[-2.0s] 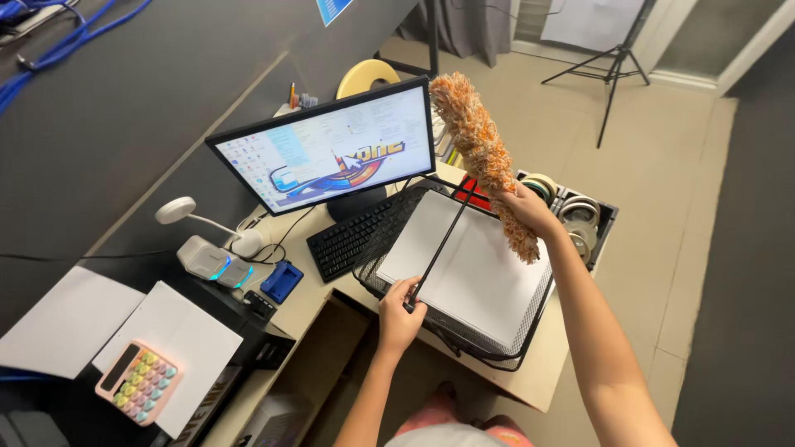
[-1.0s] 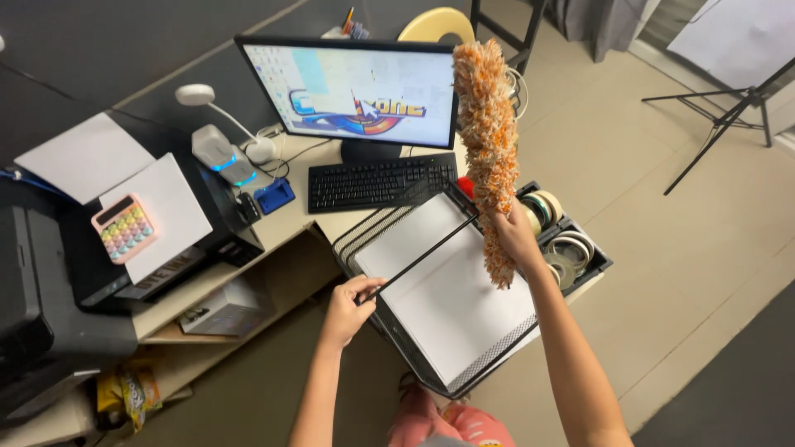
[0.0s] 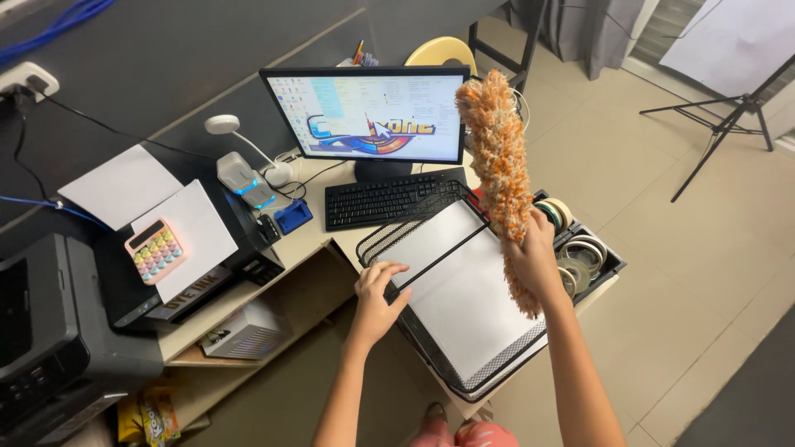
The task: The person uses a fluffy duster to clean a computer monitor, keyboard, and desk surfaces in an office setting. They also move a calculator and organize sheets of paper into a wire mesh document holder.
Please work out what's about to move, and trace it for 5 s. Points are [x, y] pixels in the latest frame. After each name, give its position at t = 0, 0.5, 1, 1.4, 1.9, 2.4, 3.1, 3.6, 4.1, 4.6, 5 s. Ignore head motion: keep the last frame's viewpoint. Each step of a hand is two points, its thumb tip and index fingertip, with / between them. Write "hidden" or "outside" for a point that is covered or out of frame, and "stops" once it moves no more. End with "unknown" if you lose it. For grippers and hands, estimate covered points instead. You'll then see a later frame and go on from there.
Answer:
orange fluffy duster: [502, 186] [496, 206] [600, 186] [608, 135] [537, 88] [461, 49] [414, 86] [382, 64] [379, 51] [363, 55] [331, 53]
black computer monitor: [369, 115] [369, 115] [369, 115] [369, 115] [369, 115] [369, 115] [353, 87] [349, 74] [366, 36] [362, 55] [366, 70]
black wire mesh paper tray: [457, 288] [426, 281] stops
left hand: [411, 293]/[408, 270] [504, 280]/[506, 262] [616, 233]/[606, 222] [631, 161]/[610, 157] [562, 105]/[542, 101] [468, 73]/[458, 66] [431, 100]/[412, 99] [426, 81]/[404, 103] [433, 49]/[416, 52] [414, 53]/[396, 51] [407, 60]/[387, 58]
right hand: [504, 237]/[516, 210] [554, 280]/[558, 248] [660, 242]/[664, 213] [670, 180]/[661, 146] [599, 114]/[582, 92] [514, 52]/[500, 38] [450, 58]/[433, 57] [408, 33]/[393, 37] [404, 21]/[394, 26] [381, 30]/[380, 36] [357, 37]/[354, 44]

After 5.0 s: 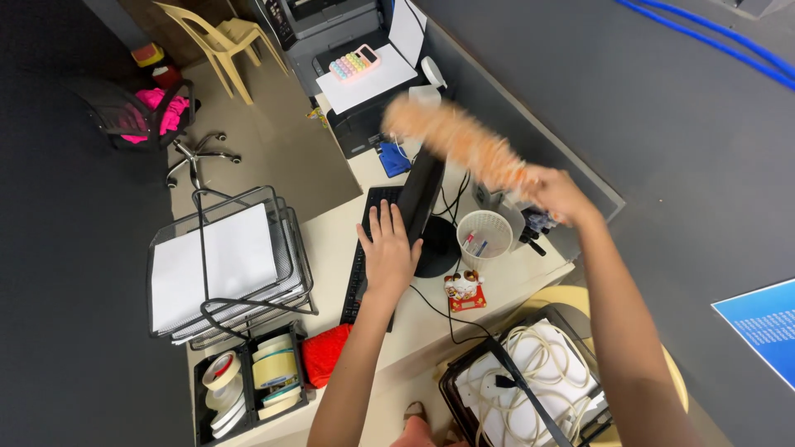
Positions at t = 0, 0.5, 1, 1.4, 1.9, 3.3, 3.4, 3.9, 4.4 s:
orange fluffy duster: [475, 151] [443, 148] [450, 143] [454, 136] [455, 123] [396, 180] [389, 218] [406, 184] [402, 185]
black computer monitor: [420, 192] [422, 187] [424, 188] [418, 193] [401, 218] [380, 219] [377, 211] stops
left hand: [419, 243]/[391, 207] [417, 243]/[389, 207] [414, 230]/[392, 195] [404, 214]/[396, 181] [391, 191]/[385, 168] [366, 177]/[360, 155] [364, 177]/[358, 154] [360, 178]/[353, 157] [358, 176]/[350, 155]
right hand: [525, 186]/[520, 184] [499, 188]/[491, 169] [492, 178]/[486, 157] [508, 172]/[489, 143] [495, 174]/[483, 143] [390, 237]/[405, 200] [383, 256]/[399, 222] [399, 206]/[410, 189] [411, 215]/[410, 215]

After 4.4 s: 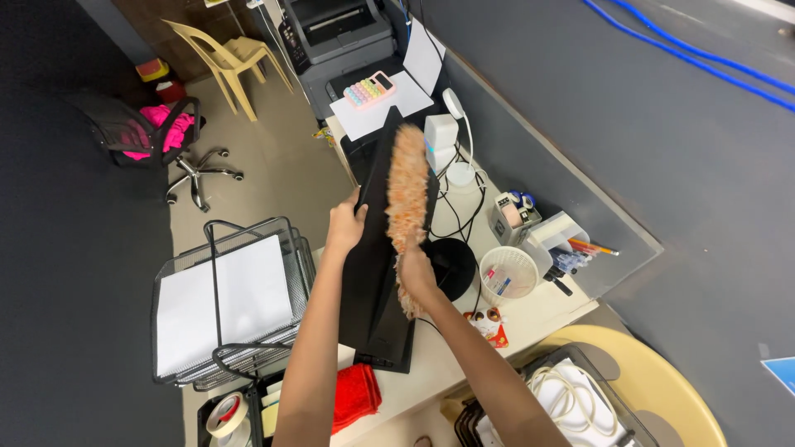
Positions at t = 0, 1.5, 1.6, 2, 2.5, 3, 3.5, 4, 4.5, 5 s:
orange fluffy duster: [407, 214] [421, 202] [412, 257] [423, 205] [420, 285] [423, 302] [446, 239] [406, 316] [405, 352] [429, 354]
black computer monitor: [383, 238] [384, 228] [385, 230] [387, 233] [407, 223] [426, 219] [420, 237] [403, 241] [414, 235] [418, 237]
left hand: [366, 207]/[359, 186] [373, 200]/[366, 180] [375, 201]/[370, 180] [373, 204]/[366, 183] [399, 202]/[391, 181] [424, 200]/[418, 179] [414, 262]/[401, 228] [374, 302]/[370, 276] [398, 307]/[381, 276] [401, 282]/[393, 263]
right hand: [416, 243]/[415, 243] [413, 228]/[426, 205] [406, 289]/[419, 258] [420, 228]/[427, 205] [413, 332]/[426, 297] [414, 343]/[427, 311] [438, 268]/[450, 245] [401, 352]/[393, 363] [385, 398]/[409, 369] [406, 400]/[432, 374]

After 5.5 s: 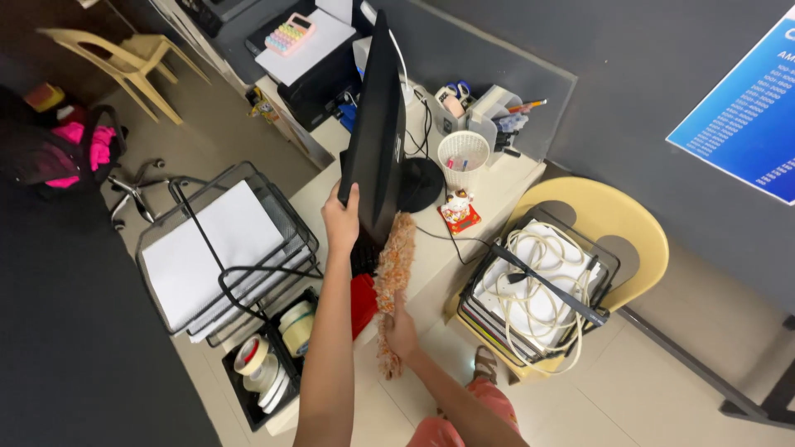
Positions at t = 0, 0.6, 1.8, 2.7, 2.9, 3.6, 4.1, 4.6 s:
orange fluffy duster: [394, 288] [403, 224] [419, 202] [417, 227] [408, 234] [450, 240] [501, 241] [532, 242]
black computer monitor: [375, 143] [367, 150] [391, 151] [355, 169] [356, 168] [404, 138] [408, 153] [408, 153]
left hand: [354, 184]/[348, 174] [343, 218]/[335, 207] [385, 158]/[375, 125] [331, 154]/[321, 121] [334, 155]/[324, 122] [396, 140]/[392, 103] [445, 148]/[448, 133] [488, 225]/[473, 201]
right hand: [389, 315]/[401, 286] [402, 257]/[410, 228] [419, 198]/[421, 183] [411, 263]/[419, 232] [419, 280]/[420, 246] [465, 295]/[467, 263] [509, 291]/[516, 259] [555, 299]/[558, 279]

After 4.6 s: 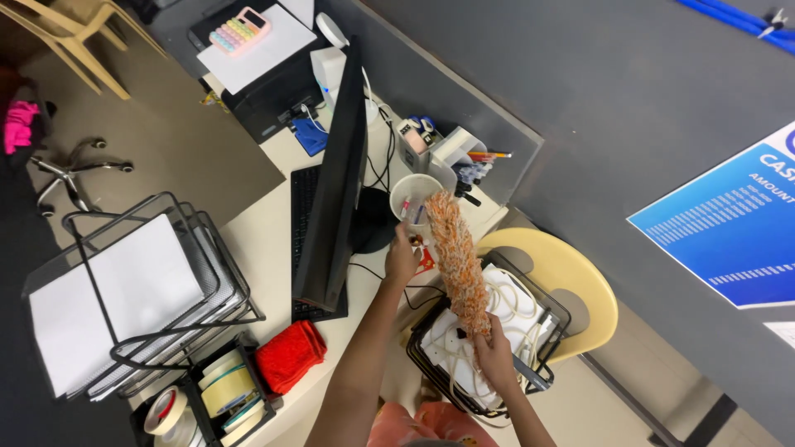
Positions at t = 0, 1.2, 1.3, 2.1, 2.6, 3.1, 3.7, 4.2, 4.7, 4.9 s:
orange fluffy duster: [461, 273] [408, 292] [397, 281] [45, 356] outside outside outside outside outside outside
left hand: [420, 250]/[406, 223] [363, 325]/[367, 316] [340, 339]/[343, 330] outside outside outside outside outside outside outside
right hand: [478, 336]/[484, 313] [420, 334]/[425, 306] [402, 333]/[413, 307] [80, 400]/[87, 362] outside outside outside outside outside outside

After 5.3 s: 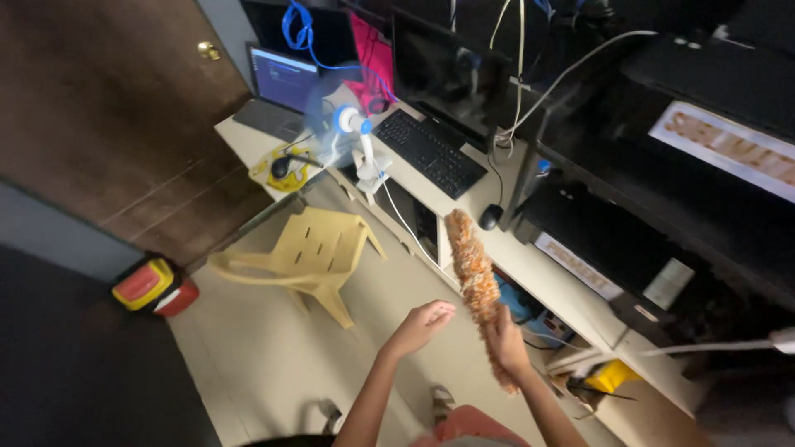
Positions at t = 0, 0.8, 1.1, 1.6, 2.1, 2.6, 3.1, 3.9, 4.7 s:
orange fluffy duster: [481, 296] [438, 206] [438, 193] [436, 190] [441, 183] [454, 177] [458, 183] [478, 166] [445, 116]
black computer mouse: [491, 216] [491, 216] [460, 184] [441, 169] [443, 166] stops
small clear bottle with blue cap: [542, 171] [542, 171] [542, 171] [542, 171] [542, 171] [522, 163] [538, 142] [523, 139] [426, 178]
spray can with orange cap: [543, 117] [543, 117] [543, 117] [543, 117] [543, 117] [543, 117] [533, 102] [512, 104] [413, 128]
left hand: [449, 316]/[453, 310] [445, 204]/[449, 196] [452, 194]/[459, 178] [443, 180]/[447, 158] [447, 169]/[453, 153] [517, 147]/[522, 129] [533, 116]/[534, 105] [521, 116]/[523, 107] [393, 130]/[408, 114]
right hand: [488, 321]/[496, 303] [433, 229]/[444, 225] [427, 216]/[439, 210] [427, 219]/[437, 213] [425, 213]/[440, 206] [434, 199]/[450, 197] [442, 205]/[457, 203] [457, 187]/[475, 178] [410, 148]/[439, 139]

